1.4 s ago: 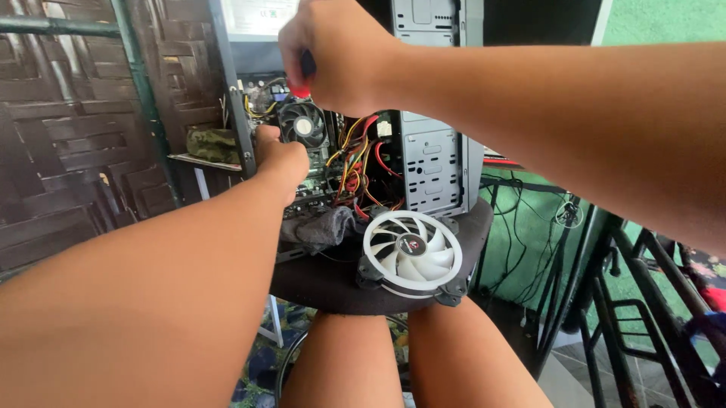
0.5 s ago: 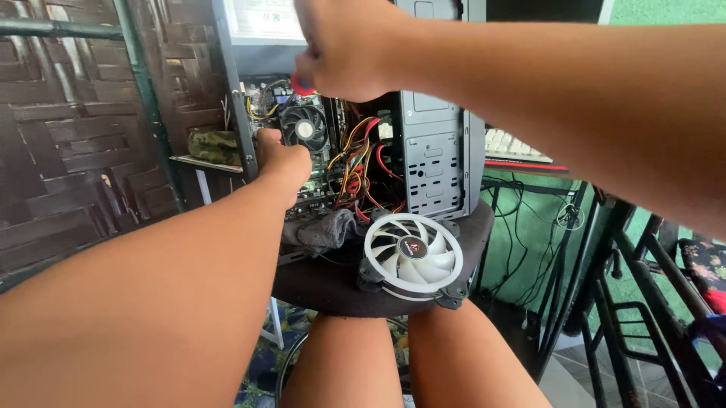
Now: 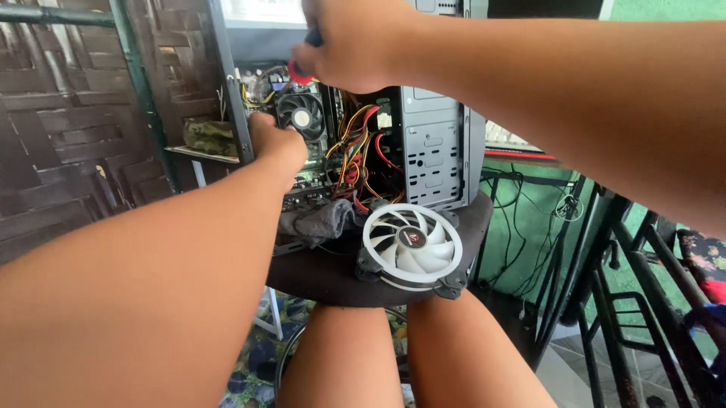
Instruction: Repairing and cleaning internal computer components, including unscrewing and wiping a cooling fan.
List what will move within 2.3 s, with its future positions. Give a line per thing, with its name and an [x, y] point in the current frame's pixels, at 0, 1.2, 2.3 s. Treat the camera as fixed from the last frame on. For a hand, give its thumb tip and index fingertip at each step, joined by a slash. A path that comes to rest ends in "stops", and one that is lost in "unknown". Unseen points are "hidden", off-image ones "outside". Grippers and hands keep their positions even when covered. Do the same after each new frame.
red and blue screwdriver: [301, 69] [366, 53] [510, 100]
small black CPU fan: [301, 118] [287, 106] [305, 121]
left hand: [291, 134]/[274, 121] [273, 107]/[262, 109] [287, 114]/[291, 118]
right hand: [298, 54]/[333, 45] [394, 54]/[395, 57] [560, 94]/[546, 105]

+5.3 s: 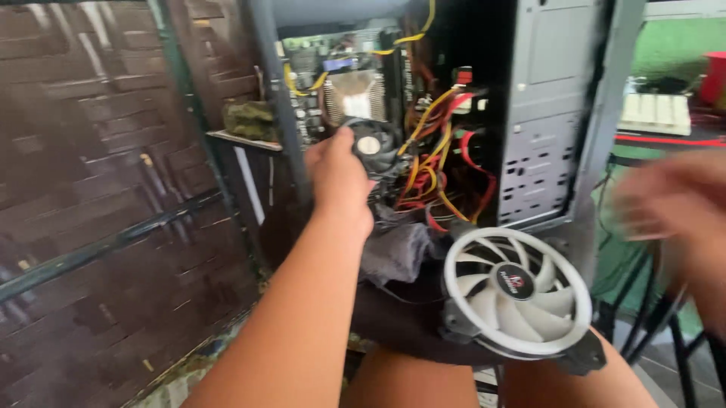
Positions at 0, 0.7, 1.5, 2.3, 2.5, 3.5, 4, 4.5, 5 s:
small black CPU fan: [370, 146] [363, 145] [358, 146] [360, 144] [358, 146] [359, 132] [352, 125] [350, 136] [346, 121]
gray cleaning cloth: [396, 252] [396, 252] [396, 252] [396, 252] [396, 252] [428, 224] [427, 216] [405, 173] [420, 205]
large white case fan: [516, 289] [516, 289] [516, 289] [516, 289] [516, 289] [516, 289] [529, 314] [499, 247] [493, 280]
left hand: [342, 129]/[339, 137] [335, 128]/[336, 139] [331, 130]/[326, 137] [332, 128]/[337, 133] [334, 129]/[344, 131] [334, 131]/[346, 146] [323, 119]/[332, 122] [289, 113]/[302, 109] [310, 118]/[326, 119]
right hand: [628, 199]/[613, 199] [359, 243]/[383, 237] [703, 219]/[685, 221] unknown

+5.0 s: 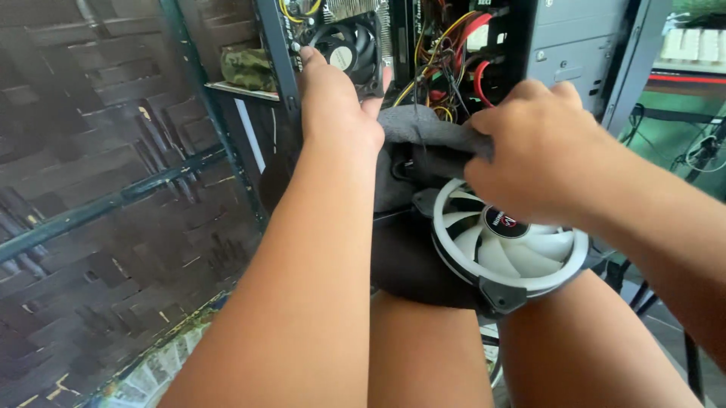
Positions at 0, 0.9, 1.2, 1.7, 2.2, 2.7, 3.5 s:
small black CPU fan: [346, 54] [350, 70] [345, 76] [349, 84] [349, 90] [342, 93] hidden
gray cleaning cloth: [431, 145] [410, 144] [412, 152] [457, 120] [460, 97] [430, 43] hidden
large white case fan: [508, 232] [508, 232] [508, 232] [508, 232] [549, 275] [508, 302] [508, 302]
left hand: [303, 49]/[323, 53] [311, 54]/[330, 55] [307, 61]/[325, 61] [308, 69]/[318, 73] [317, 77]/[323, 84] [309, 73]/[316, 88] [307, 87]/[314, 93]
right hand: [479, 166]/[473, 139] [427, 144]/[463, 137] [429, 118]/[437, 111] [535, 65]/[517, 77] [499, 9]/[502, 15] outside unknown

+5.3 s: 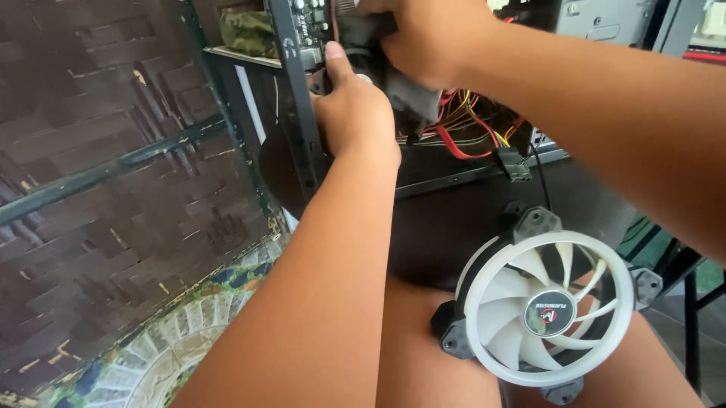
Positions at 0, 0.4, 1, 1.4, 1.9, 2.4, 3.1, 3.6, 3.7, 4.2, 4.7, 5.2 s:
small black CPU fan: [361, 70] [362, 71] [382, 57] [359, 64] [375, 82] [366, 94] [367, 76] [366, 121] [365, 134] stops
gray cleaning cloth: [403, 79] [444, 56] [525, 116] [563, 108] [561, 105] [555, 108] [544, 102] [233, 175] [96, 389] outside outside outside
left hand: [329, 39]/[331, 63] [323, 43]/[324, 67] [334, 44]/[374, 55] [312, 44]/[350, 49] [325, 56]/[352, 64] [320, 86]/[343, 92] [353, 78]/[375, 84] outside/[127, 86] outside/[65, 183] outside/[87, 385] outside outside
right hand: [392, 35]/[384, 17] outside [622, 18]/[597, 34] outside/[568, 4] [635, 1]/[593, 0] [637, 5]/[590, 17] outside [224, 12]/[188, 34] [87, 246]/[103, 224] [83, 388]/[78, 343] [32, 392]/[88, 352] [25, 360]/[39, 365]

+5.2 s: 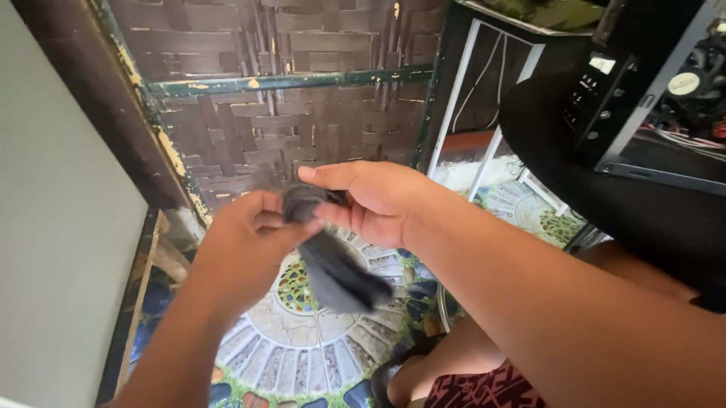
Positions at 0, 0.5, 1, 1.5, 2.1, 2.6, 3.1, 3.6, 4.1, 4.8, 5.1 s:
gray cleaning cloth: [331, 252] [289, 249] [291, 213] [279, 209] [290, 199] [293, 197] [356, 183] [566, 95] outside outside outside
left hand: [307, 223]/[300, 215] [240, 181]/[269, 181] [273, 200]/[278, 170] [233, 190]/[236, 190] [245, 156]/[259, 132] [244, 150]/[243, 117] [282, 99]/[321, 114] [483, 55]/[488, 74] outside outside outside
right hand: [306, 168]/[305, 177] [322, 162]/[333, 181] [339, 179]/[309, 150] [333, 164]/[325, 154] [366, 145]/[346, 135] [345, 171]/[344, 150] [396, 120]/[366, 141] [687, 2]/[609, 33] outside outside outside

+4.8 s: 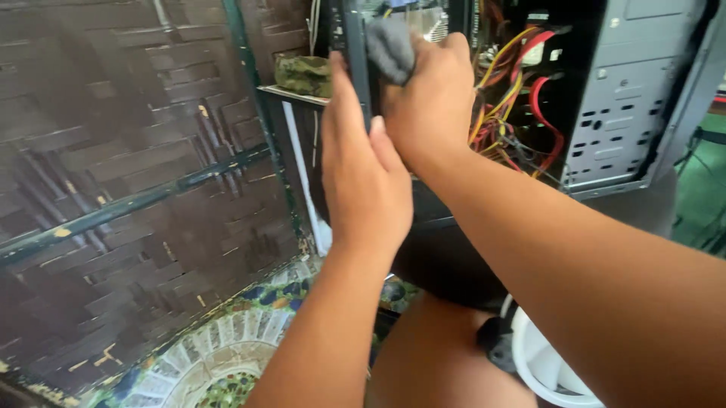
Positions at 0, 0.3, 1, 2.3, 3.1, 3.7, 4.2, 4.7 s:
gray cleaning cloth: [391, 51] [388, 70] [398, 65] [510, 81] [449, 81] [382, 55] [382, 96] [383, 80]
left hand: [378, 122]/[331, 60] [385, 123]/[338, 57] [387, 133]/[340, 67] [435, 25]/[399, 26] [464, 127]/[444, 76] [392, 153]/[369, 109] [374, 167]/[334, 111] [379, 171]/[340, 110]
right hand: [399, 79]/[409, 50] [395, 96]/[397, 82] [388, 87]/[406, 57] [513, 61]/[479, 72] [475, 23]/[420, 65] [384, 77]/[397, 56] [375, 95]/[382, 79] [385, 90]/[384, 57]

